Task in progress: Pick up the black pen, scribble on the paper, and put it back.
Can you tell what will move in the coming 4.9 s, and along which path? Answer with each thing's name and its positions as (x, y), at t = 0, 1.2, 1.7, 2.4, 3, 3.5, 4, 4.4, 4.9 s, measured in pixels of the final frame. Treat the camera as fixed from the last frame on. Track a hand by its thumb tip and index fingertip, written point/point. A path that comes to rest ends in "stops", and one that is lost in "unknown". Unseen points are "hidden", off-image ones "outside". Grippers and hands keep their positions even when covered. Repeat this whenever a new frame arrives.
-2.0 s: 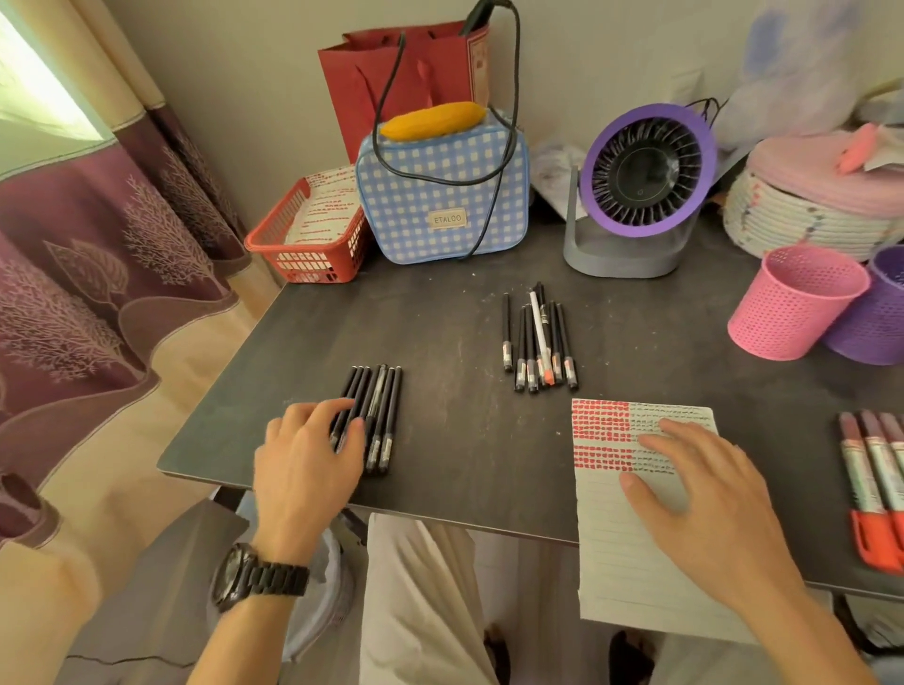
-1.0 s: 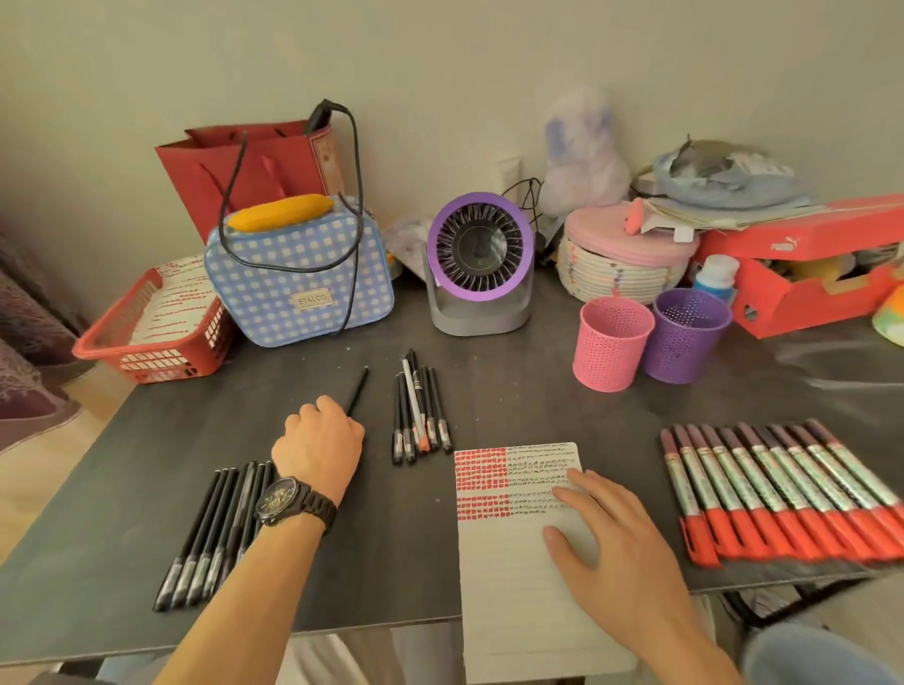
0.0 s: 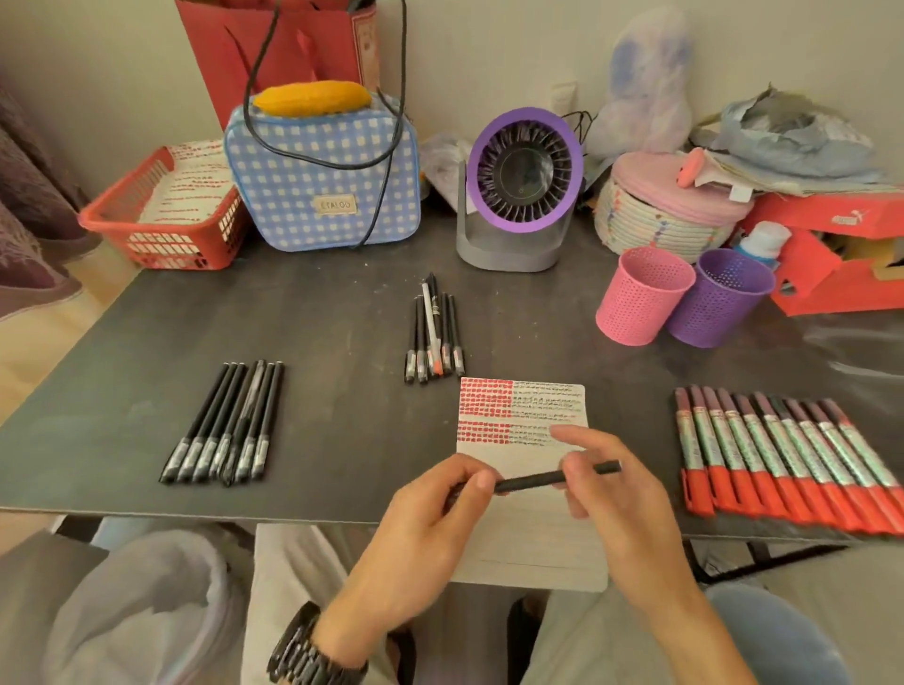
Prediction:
black pen: (537, 480) (669, 439) (622, 424) (616, 427) (617, 427) (645, 424) (620, 435) (618, 439) (590, 446)
left hand: (486, 472)/(506, 489) (558, 464)/(522, 431) (567, 490)/(515, 446) (564, 491)/(511, 452) (564, 492)/(511, 453) (540, 448)/(514, 443) (488, 422)/(493, 388) (513, 440)/(519, 422) (522, 451)/(529, 429)
right hand: (558, 455)/(546, 442) (631, 408)/(614, 432) (569, 402)/(590, 444) (572, 413)/(585, 444) (576, 415)/(588, 445) (608, 387)/(602, 420) (596, 425)/(586, 425) (594, 433)/(586, 429) (565, 446)/(565, 442)

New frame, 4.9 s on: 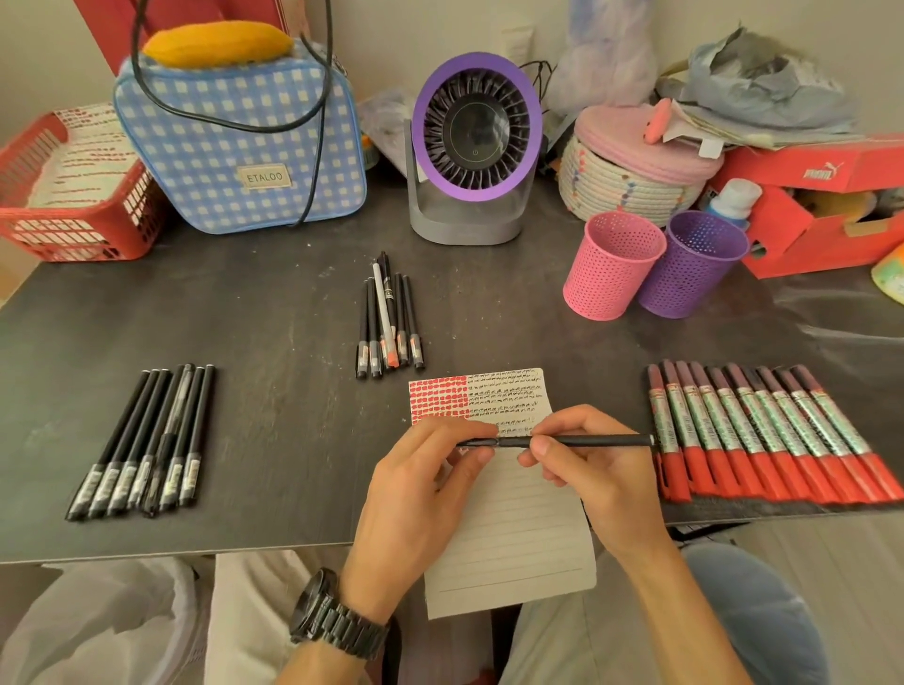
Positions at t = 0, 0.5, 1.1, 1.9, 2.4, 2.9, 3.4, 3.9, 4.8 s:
black pen: (559, 441) (551, 444) (553, 443) (81, 389) (98, 435) stops
black pen: (363, 331) (363, 331) (363, 331) (363, 331) (363, 331) (363, 331) (363, 331) (325, 340) (371, 363)
left hand: (486, 450)/(493, 425) (487, 454)/(491, 430) (488, 448)/(494, 425) (56, 450)/(65, 436) (63, 464)/(71, 457) (70, 464)/(65, 454) (382, 368)/(369, 318) (322, 377)/(309, 364) (328, 391)/(365, 411)
right hand: (533, 442)/(533, 438) (517, 440)/(516, 438) (516, 443)/(513, 432) (478, 467)/(477, 434) (478, 471)/(478, 432) (481, 468)/(479, 431) (472, 468)/(471, 432) (486, 454)/(473, 425) (493, 452)/(492, 415)

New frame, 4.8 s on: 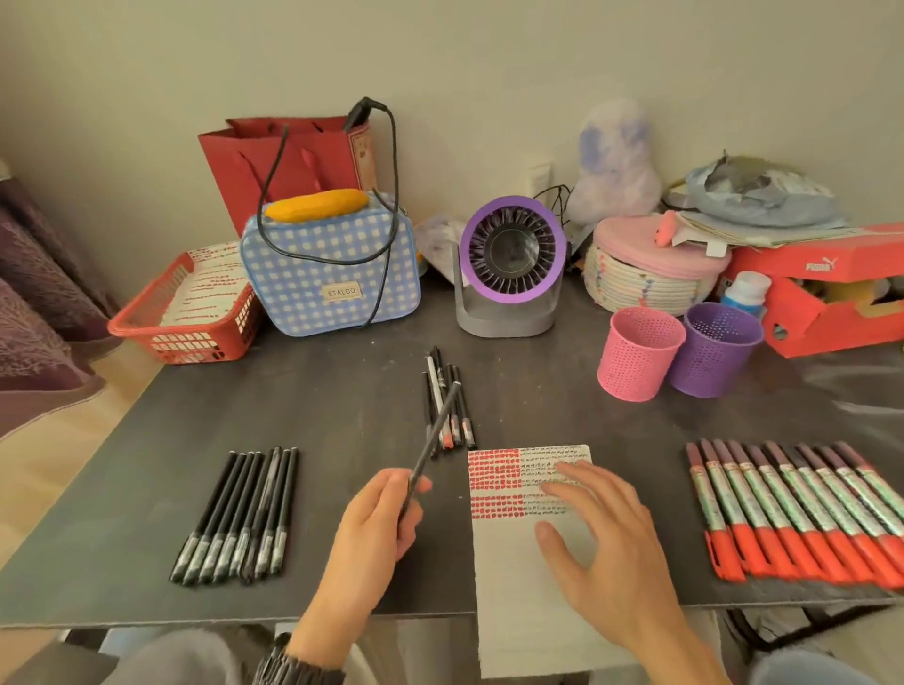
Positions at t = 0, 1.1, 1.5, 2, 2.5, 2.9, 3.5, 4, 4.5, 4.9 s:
black pen: (431, 445) (662, 565) (647, 485) (632, 492) (626, 492) (628, 493) (629, 491) (655, 493) (626, 500) (619, 499)
left hand: (396, 470)/(428, 488) (587, 583)/(520, 599) (570, 543)/(534, 493) (576, 562)/(522, 531) (576, 561)/(519, 529) (577, 563)/(520, 529) (576, 563)/(522, 531) (538, 516)/(517, 524) (500, 496)/(495, 450) (501, 496)/(515, 485)
right hand: (544, 527)/(540, 492) (652, 539)/(610, 559) (605, 460)/(602, 475) (581, 477)/(599, 513) (581, 483)/(598, 517) (581, 484)/(598, 519) (584, 484)/(602, 518) (609, 455)/(610, 486) (591, 479)/(586, 483) (599, 489)/(595, 496)

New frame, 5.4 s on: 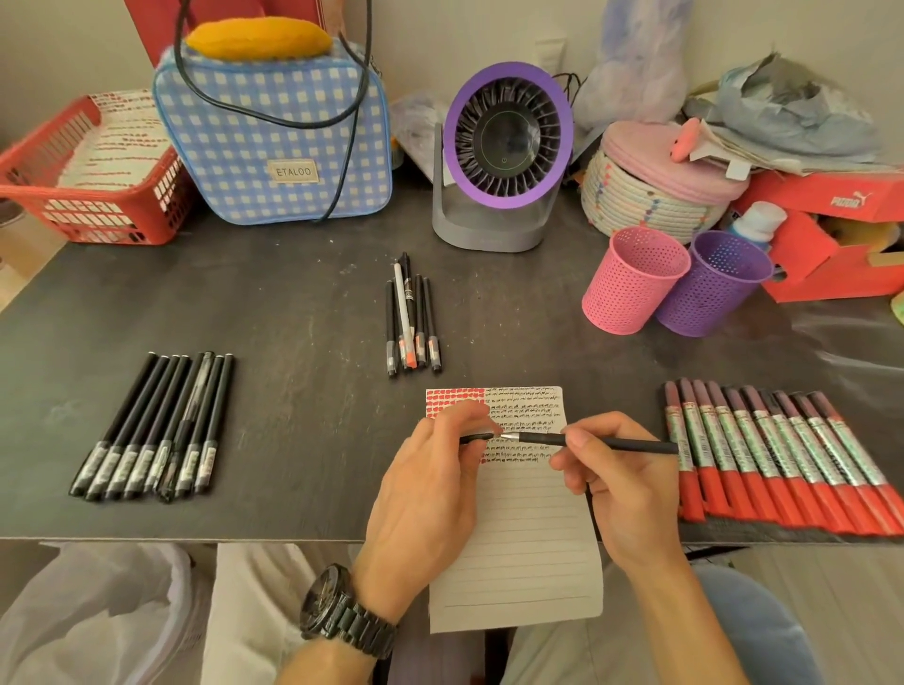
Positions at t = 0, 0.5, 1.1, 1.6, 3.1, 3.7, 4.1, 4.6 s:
black pen: (589, 442) (576, 444) (560, 449) (557, 445) (94, 425) stops
black pen: (391, 328) (391, 328) (391, 328) (391, 328) (391, 328) (391, 328) (391, 328) (362, 330)
left hand: (476, 447)/(490, 416) (494, 454)/(502, 427) (504, 462)/(509, 433) (504, 453)/(510, 426) (68, 429)/(81, 434) (277, 406)/(276, 380) (394, 373)/(392, 333) (344, 347)/(332, 332)
right hand: (577, 431)/(565, 433) (563, 435)/(552, 437) (532, 445)/(528, 447) (530, 443)/(527, 440) (489, 466)/(483, 445) (484, 476)/(482, 450) (491, 476)/(482, 455) (485, 470)/(481, 450)

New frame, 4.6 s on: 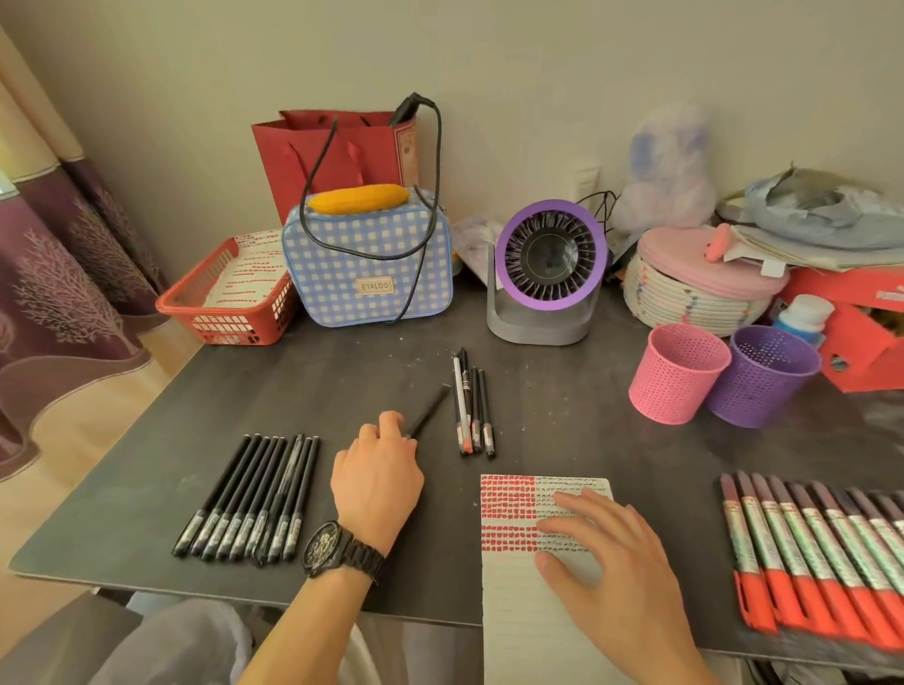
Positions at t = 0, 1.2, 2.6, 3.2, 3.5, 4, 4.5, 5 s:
black pen: (425, 417) (603, 578) (677, 534) (678, 534) (677, 535) (703, 550) (641, 543) (603, 543)
left hand: (410, 432)/(400, 419) (553, 582)/(543, 644) (557, 566)/(522, 547) (557, 567)/(522, 549) (559, 569)/(521, 550) (507, 524)/(520, 543) (519, 525)/(516, 494) (523, 529)/(525, 507)
right hand: (536, 557)/(532, 536) (561, 564)/(541, 594) (615, 511)/(630, 546) (618, 515)/(631, 544) (622, 518)/(636, 547) (636, 495)/(642, 526) (609, 528)/(594, 526) (578, 536)/(567, 532)

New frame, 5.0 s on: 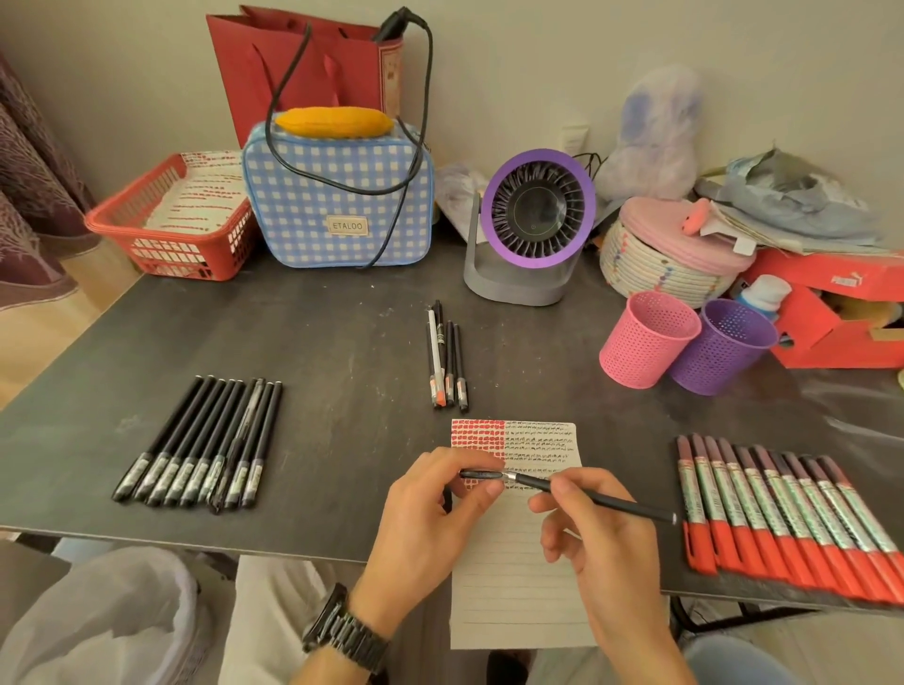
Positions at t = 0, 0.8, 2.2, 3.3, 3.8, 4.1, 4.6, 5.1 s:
black pen: (576, 494) (213, 360) (171, 413) stops
white pen with orange-red cap: (435, 357) (435, 357) (533, 425) (657, 460) (636, 456) stops
left hand: (499, 479)/(502, 459) (184, 406)/(189, 392) (496, 482)/(507, 442) (547, 521)/(508, 504) (546, 527)/(502, 505) stops
right hand: (557, 486)/(544, 483) (461, 458)/(461, 435) (483, 469)/(473, 470) (617, 435)/(610, 449) (579, 451)/(590, 479) (577, 453)/(588, 483) (580, 454)/(593, 483) (587, 455)/(601, 487)

